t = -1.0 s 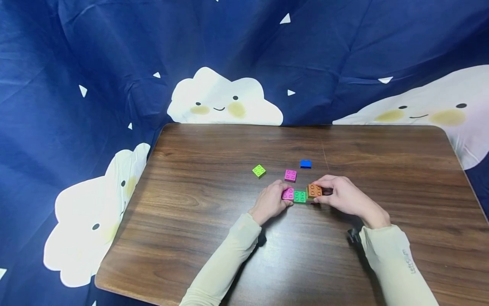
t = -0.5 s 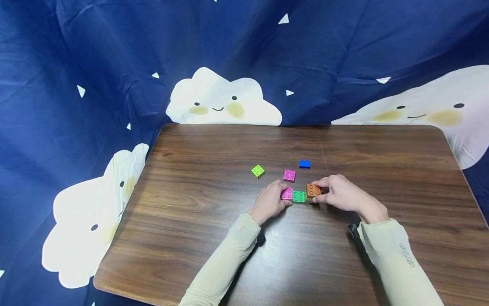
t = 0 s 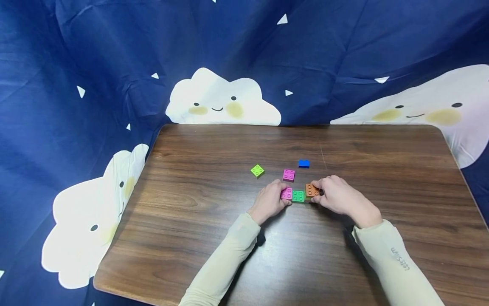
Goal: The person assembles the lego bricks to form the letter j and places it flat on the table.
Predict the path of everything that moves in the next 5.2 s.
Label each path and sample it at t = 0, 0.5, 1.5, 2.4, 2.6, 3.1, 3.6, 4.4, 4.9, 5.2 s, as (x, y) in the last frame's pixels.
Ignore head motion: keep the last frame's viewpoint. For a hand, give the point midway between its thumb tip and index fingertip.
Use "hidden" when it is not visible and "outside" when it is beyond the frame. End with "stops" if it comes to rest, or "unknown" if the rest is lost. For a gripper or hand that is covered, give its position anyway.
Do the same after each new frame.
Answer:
left hand: (296, 196) (296, 196) (296, 196) (295, 196) (296, 196) (295, 196) (293, 195) (263, 169) (266, 170) (266, 177)
right hand: (317, 190) (316, 193) (315, 195) (314, 195) (314, 196) (311, 193) (307, 193) stops

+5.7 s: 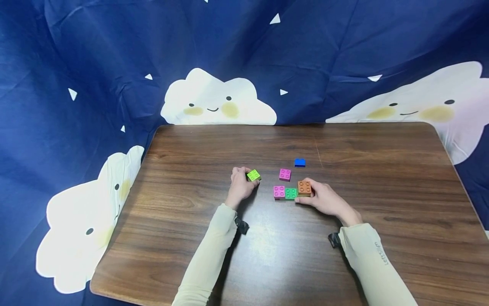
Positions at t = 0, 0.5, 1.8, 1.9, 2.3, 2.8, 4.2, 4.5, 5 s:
lime green square lego brick: (253, 175) (257, 174) (288, 175) (291, 176) (296, 179) (299, 181) (304, 184) stops
left hand: (261, 178) (264, 176) (295, 176) (297, 178) (303, 180) (306, 182) (311, 184) stops

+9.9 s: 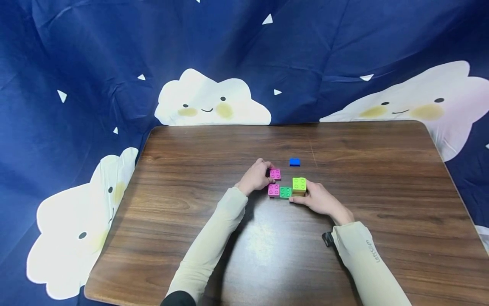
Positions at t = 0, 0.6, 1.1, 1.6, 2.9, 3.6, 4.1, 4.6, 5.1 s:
pink square lego brick: (275, 174) (268, 174) (268, 171) (276, 168) (297, 179) stops
left hand: (280, 175) (272, 176) (273, 173) (281, 170) (303, 181) (305, 183) stops

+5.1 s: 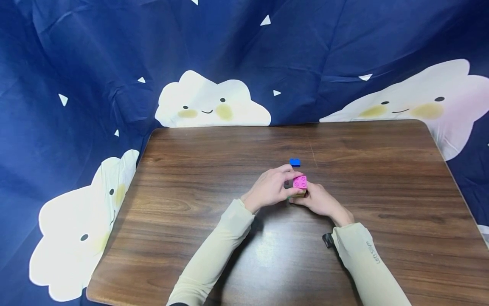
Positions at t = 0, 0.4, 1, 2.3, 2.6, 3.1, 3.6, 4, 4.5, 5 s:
lego assembly with green base and pink bricks: hidden hidden hidden hidden hidden (284, 196) (286, 193) (289, 194) (295, 194) (296, 193)
orange square lego brick: hidden hidden hidden hidden hidden (300, 192) (300, 193) (303, 193) (310, 193) (311, 190)
lime green square lego brick: hidden hidden hidden hidden hidden (300, 190) (301, 190) (303, 190) (310, 190) (312, 187)
pink square lego brick: (300, 182) (300, 182) (300, 182) (299, 183) (299, 182) (300, 182) (301, 182) (303, 183) (311, 183) (312, 178)
left hand: (308, 185) (308, 185) (307, 184) (306, 187) (306, 187) (298, 183) (283, 193) (286, 193) (292, 193) (293, 193)
right hand: (297, 193) (297, 193) (297, 192) (297, 193) (296, 193) (297, 193) (299, 194) (303, 194) (311, 192) (312, 190)

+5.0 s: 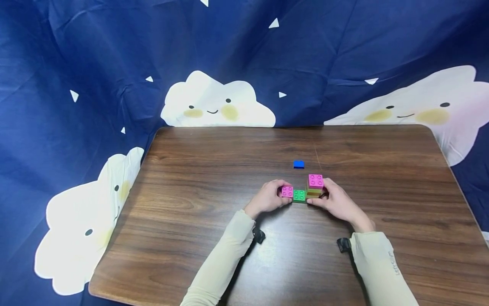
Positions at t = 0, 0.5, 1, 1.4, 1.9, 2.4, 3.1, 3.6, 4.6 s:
orange square lego brick: (314, 192) (315, 188) (315, 185) (315, 183) (315, 180) stops
lime green square lego brick: (315, 189) (316, 184) (316, 180) (315, 177) (315, 173) (313, 171) stops
pink square lego brick: (316, 180) (317, 174) (317, 170) (316, 167) (316, 164) (313, 164) (310, 167) stops

